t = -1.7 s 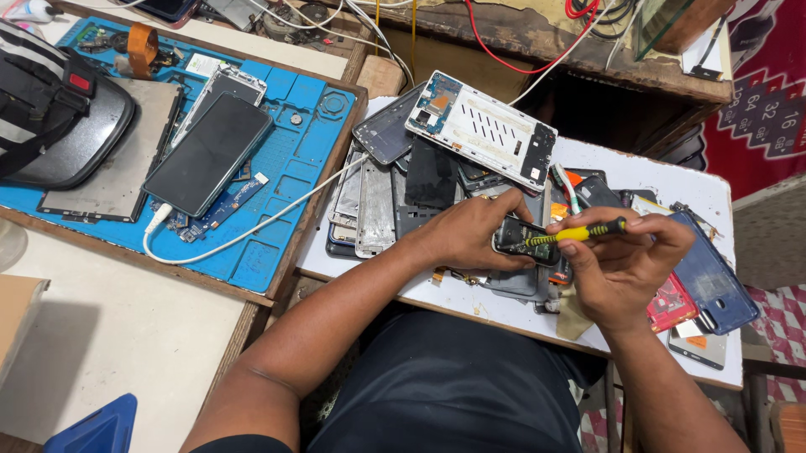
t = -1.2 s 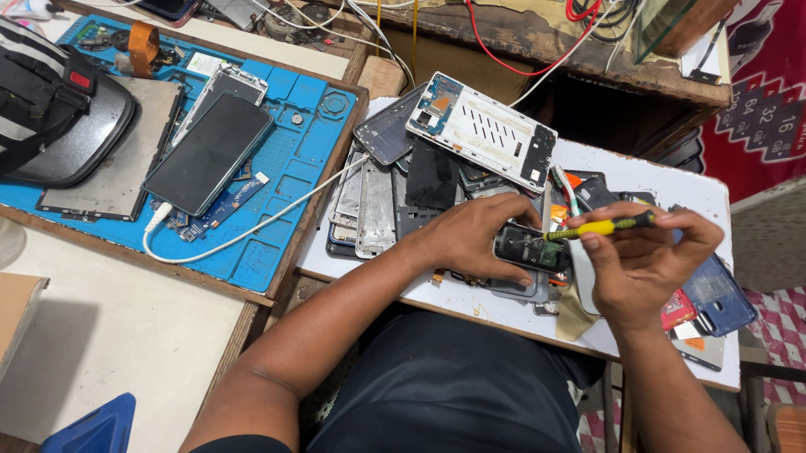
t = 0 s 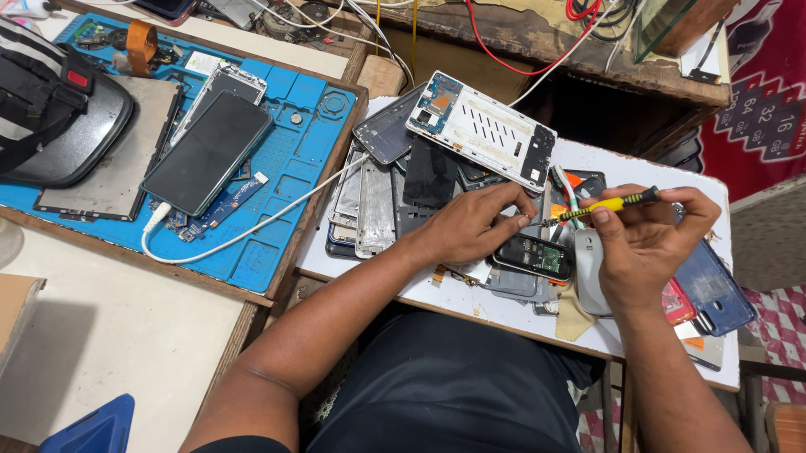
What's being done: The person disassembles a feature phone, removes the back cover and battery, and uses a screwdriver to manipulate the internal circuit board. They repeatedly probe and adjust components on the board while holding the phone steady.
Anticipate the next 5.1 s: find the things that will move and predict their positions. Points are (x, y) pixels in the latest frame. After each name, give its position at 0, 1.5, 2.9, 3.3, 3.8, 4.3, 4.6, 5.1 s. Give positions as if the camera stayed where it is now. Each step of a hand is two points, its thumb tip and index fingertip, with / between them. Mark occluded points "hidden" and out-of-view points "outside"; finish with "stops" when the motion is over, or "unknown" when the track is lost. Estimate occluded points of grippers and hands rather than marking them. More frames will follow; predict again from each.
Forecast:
yellow and black screwdriver: (606, 206) (608, 216) (582, 219) (581, 218) (581, 218) (577, 220) (563, 224) (564, 223)
left hand: (523, 221)/(525, 213) (522, 259)/(543, 198) (526, 264)/(546, 202) (524, 267)/(544, 202) (524, 266)/(546, 202) (523, 266)/(545, 203) (522, 268)/(546, 203) (521, 273)/(545, 201)
right hand: (600, 210)/(658, 204) (600, 215)/(663, 221) (574, 225)/(627, 223) (575, 224)/(629, 219) (576, 225)/(629, 220) (572, 227)/(623, 218) (552, 233)/(612, 221) (557, 234)/(603, 220)

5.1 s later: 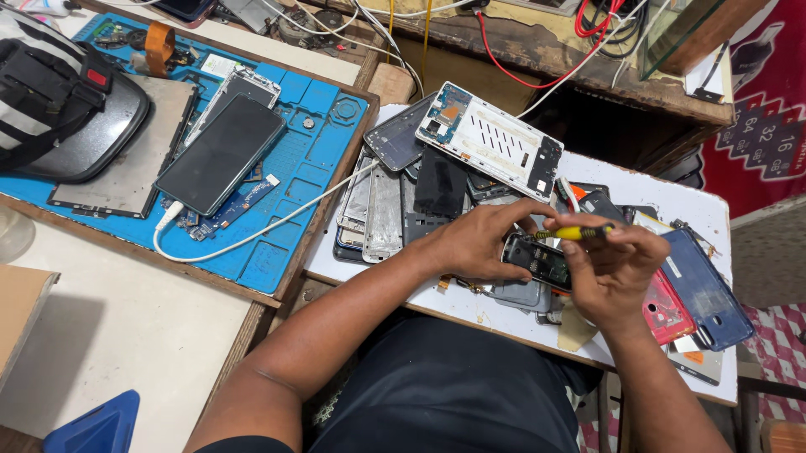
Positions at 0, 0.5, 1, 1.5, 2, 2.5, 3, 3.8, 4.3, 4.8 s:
small black and white feature phone: (539, 260) (540, 257) (536, 258) (538, 259) (541, 261) (543, 249) (549, 231) (549, 230) (545, 222) (552, 211)
yellow and black screwdriver: (569, 233) (558, 230) (556, 236) (566, 222) (589, 218) (618, 219) (603, 239) (599, 265) (596, 244) (620, 235)
left hand: (525, 281)/(550, 211) (527, 279)/(554, 206) (527, 281)/(557, 204) (525, 282)/(555, 199) (526, 282)/(555, 207) (523, 269)/(553, 210) (510, 230)/(539, 202) (490, 193)/(519, 178) (490, 190)/(517, 177) (527, 219)/(531, 197)
right hand: (562, 244)/(608, 231) (542, 258)/(598, 240) (540, 244)/(596, 231) (559, 228)/(606, 213) (573, 222)/(632, 216) (604, 225)/(660, 214) (558, 251)/(577, 225) (574, 245)/(573, 238) (575, 238)/(572, 229) (569, 230)/(584, 215)

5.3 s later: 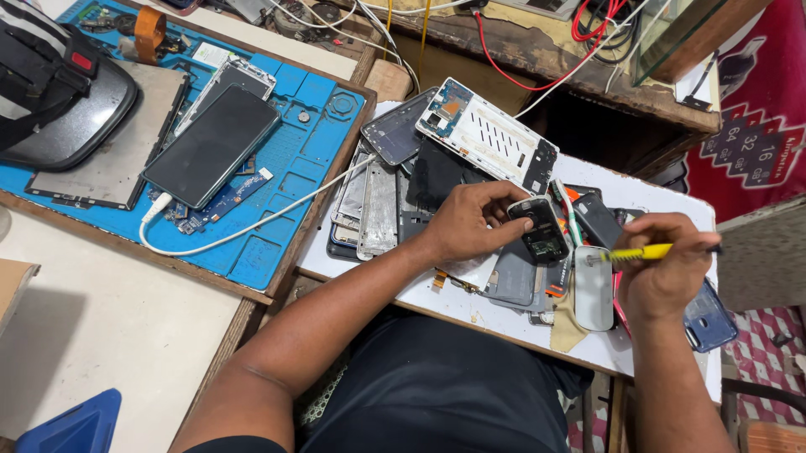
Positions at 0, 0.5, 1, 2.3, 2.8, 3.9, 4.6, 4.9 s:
small black and white feature phone: (539, 230) (528, 239) (527, 240) (530, 253) (537, 240) stops
yellow and black screwdriver: (655, 252) (616, 241) (607, 244) hidden hidden (582, 199) (573, 202) (566, 196)
left hand: (527, 225)/(528, 207) (521, 227)/(529, 195) (522, 229)/(534, 199) (527, 244)/(535, 213) (521, 258)/(527, 209) stops
right hand: (712, 234)/(634, 241) (591, 233)/(595, 216) (579, 236)/(587, 222) (675, 317)/(700, 300) (612, 348)/(642, 304) (567, 208)/(628, 183) (556, 218)/(613, 195) (559, 211)/(605, 185)

